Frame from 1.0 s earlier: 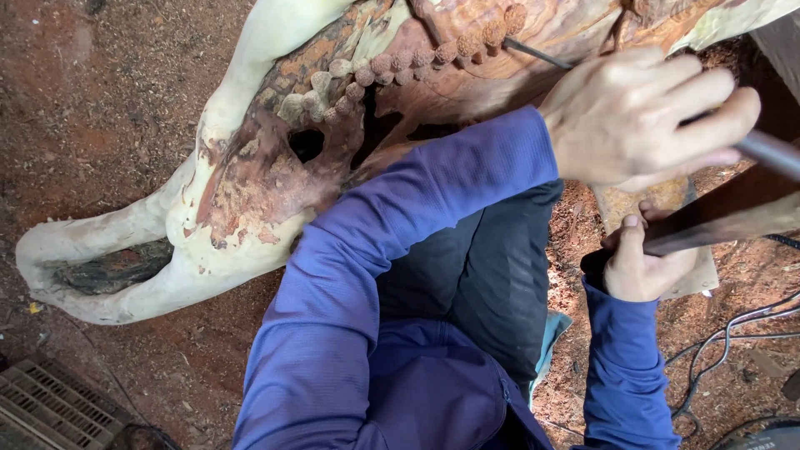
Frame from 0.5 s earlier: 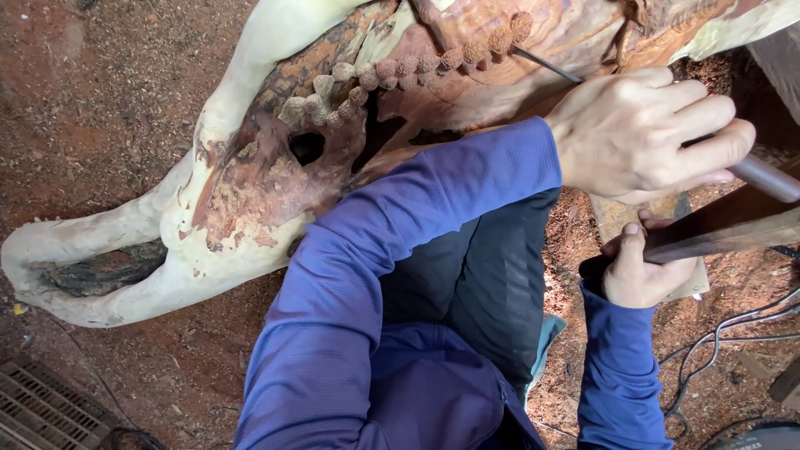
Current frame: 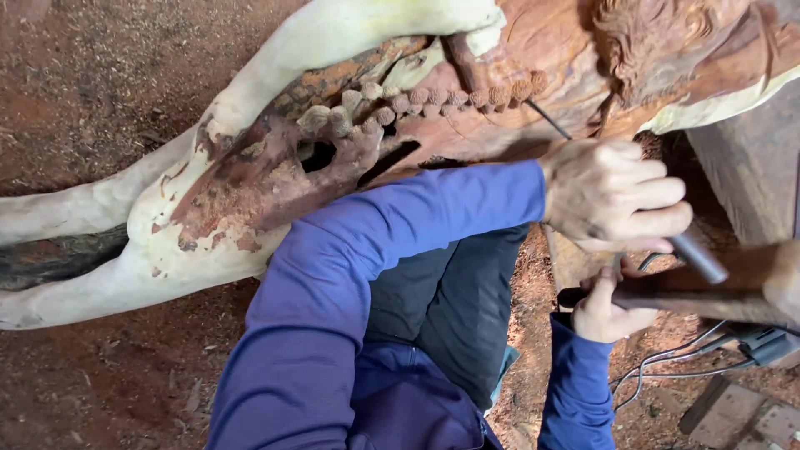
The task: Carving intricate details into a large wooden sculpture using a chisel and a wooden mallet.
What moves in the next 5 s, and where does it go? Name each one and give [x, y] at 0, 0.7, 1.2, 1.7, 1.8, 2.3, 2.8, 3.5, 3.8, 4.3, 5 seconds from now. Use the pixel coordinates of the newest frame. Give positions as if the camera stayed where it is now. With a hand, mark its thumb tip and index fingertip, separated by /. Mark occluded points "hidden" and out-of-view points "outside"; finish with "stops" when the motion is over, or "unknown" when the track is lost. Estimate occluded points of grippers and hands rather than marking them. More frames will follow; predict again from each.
metal chisel with grey handle: [691, 252] [700, 248] [709, 243] [718, 233] [718, 227] [718, 213] [733, 216] [741, 212] [732, 216] [723, 215] [692, 254]
wooden mallet: [712, 285] [705, 271] [731, 294] [724, 290] [717, 261] [702, 260] [698, 258] [727, 265] [712, 255] [704, 258] [689, 270]
left hand: [675, 254]/[674, 214] [686, 248]/[674, 214] [692, 242]/[687, 205] [699, 230]/[692, 197] [698, 225]/[692, 193] [699, 212]/[687, 183] [715, 213]/[713, 181] [724, 210]/[718, 174] [713, 212]/[707, 180] [705, 210]/[697, 180] [676, 260]/[673, 223]
right hand: [610, 269]/[622, 263] [601, 263]/[613, 263] [617, 267]/[625, 274] [618, 265]/[630, 271] [611, 263]/[631, 259] [597, 265]/[604, 266] [599, 261]/[607, 261] [618, 265]/[634, 270] [602, 263]/[611, 264] [594, 265]/[603, 264] [581, 270]/[593, 273]

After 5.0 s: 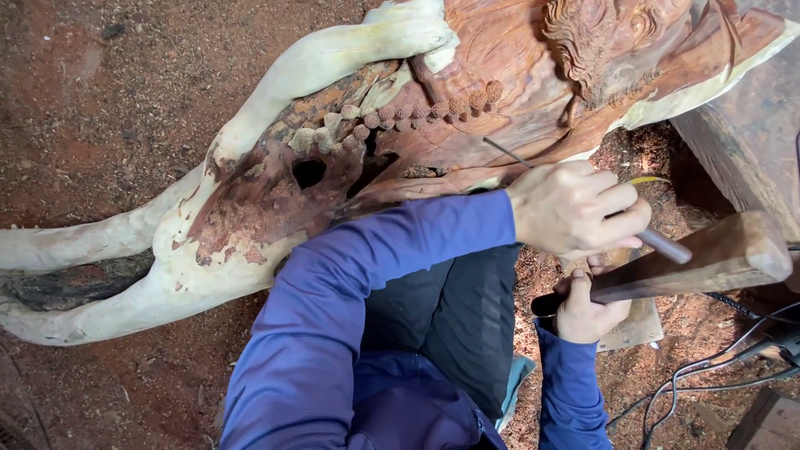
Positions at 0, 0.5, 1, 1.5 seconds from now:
metal chisel with grey handle: [659, 241] [665, 219] [655, 227] [630, 288]
wooden mallet: [688, 265] [686, 250] [690, 266] [637, 273]
left hand: [642, 248]/[639, 213] [649, 224]/[638, 189] [640, 228]/[626, 196] [617, 295]/[601, 254]
right hand: [579, 272]/[591, 274] [584, 266]/[594, 268] [593, 269]/[601, 268] [565, 295]/[573, 292]

